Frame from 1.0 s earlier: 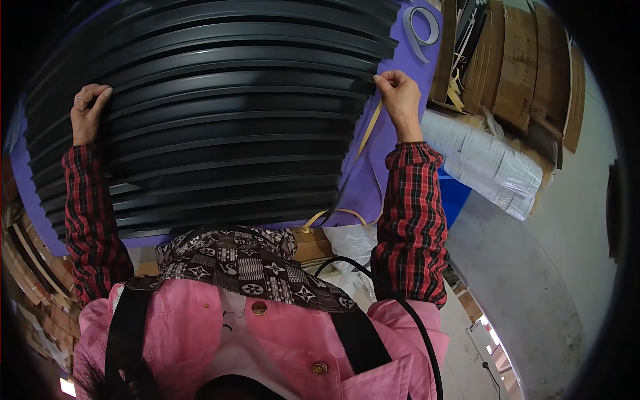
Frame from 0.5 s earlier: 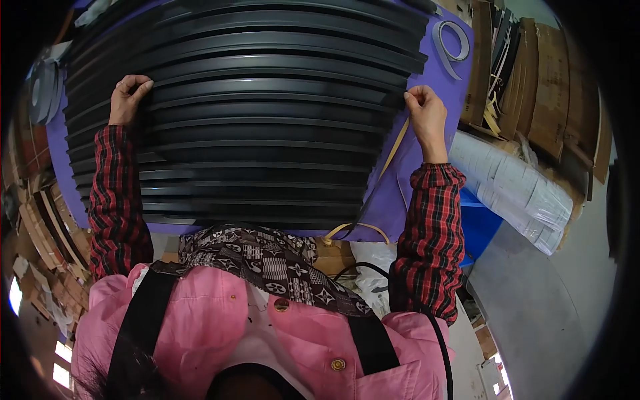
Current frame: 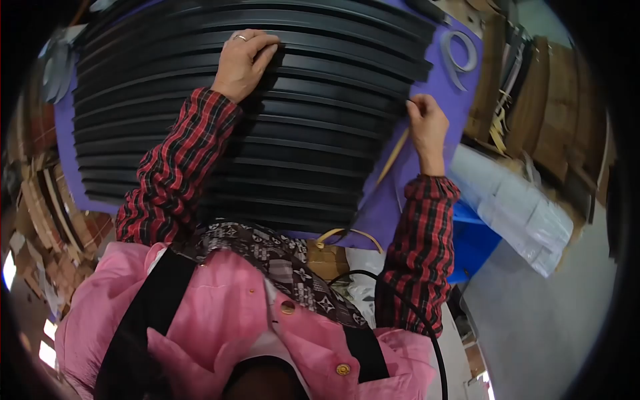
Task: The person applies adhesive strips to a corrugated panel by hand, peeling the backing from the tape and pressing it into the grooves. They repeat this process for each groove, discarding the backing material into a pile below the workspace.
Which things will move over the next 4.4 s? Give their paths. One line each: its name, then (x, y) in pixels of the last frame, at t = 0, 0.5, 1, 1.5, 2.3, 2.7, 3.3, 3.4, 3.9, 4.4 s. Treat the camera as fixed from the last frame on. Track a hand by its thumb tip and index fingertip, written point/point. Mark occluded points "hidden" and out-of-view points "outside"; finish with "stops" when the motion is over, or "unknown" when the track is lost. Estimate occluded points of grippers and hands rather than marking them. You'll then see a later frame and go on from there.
yellow tape backing strip: (393, 156) (395, 158) (392, 155) (399, 181) (222, 129) (173, 227) (150, 187) (150, 187) (150, 187) (183, 125)
black adhesive tape strip: (335, 62) (276, 66) (408, 99) (449, 114) (515, 265) (340, 157) (99, 85) (99, 86) (94, 78) (138, 67)
left hand: (268, 47)/(269, 40) (186, 63)/(186, 58) (404, 96)/(404, 94) (410, 155)/(424, 164) (137, 39)/(142, 30) (91, 134)/(100, 125) (76, 92)/(78, 88) (76, 92)/(78, 88) (75, 87)/(80, 86) (81, 84)/(84, 82)
right hand: (410, 102)/(415, 99) (410, 101)/(414, 101) (411, 102)/(414, 98) (483, 110)/(479, 101) (555, 374)/(552, 376) unknown

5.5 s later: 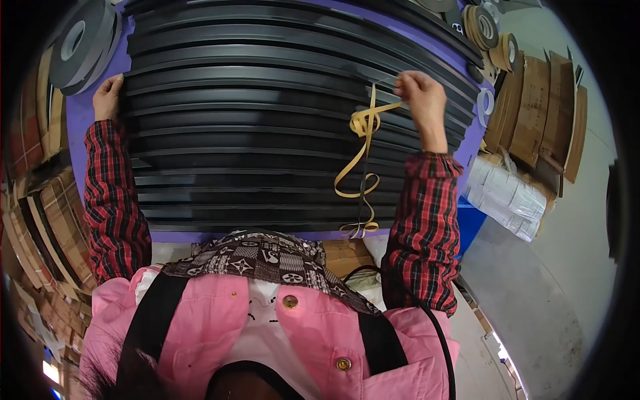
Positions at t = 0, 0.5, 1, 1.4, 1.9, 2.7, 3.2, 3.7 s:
yellow tape backing strip: (364, 128) (434, 181) (496, 176) (437, 183) (431, 182) (432, 183) (433, 187) (457, 184)
black adhesive tape strip: (265, 68) (370, 94) (410, 105) (375, 82) (390, 82) (393, 68) (370, 68) (491, 118)
left hand: (119, 76)/(120, 77) (379, 149)/(377, 125) (490, 186)/(491, 175) (464, 171)/(456, 160) (294, 51)/(292, 47) (451, 109)/(451, 104) (450, 109)/(446, 107) (480, 159)/(473, 164)
right hand: (408, 78)/(402, 77) (568, 259)/(568, 250) (554, 226)/(558, 222) (468, 131)/(465, 124) (454, 115)/(455, 115) (454, 112)/(455, 108) (463, 113)/(462, 110) (512, 126)/(512, 117)

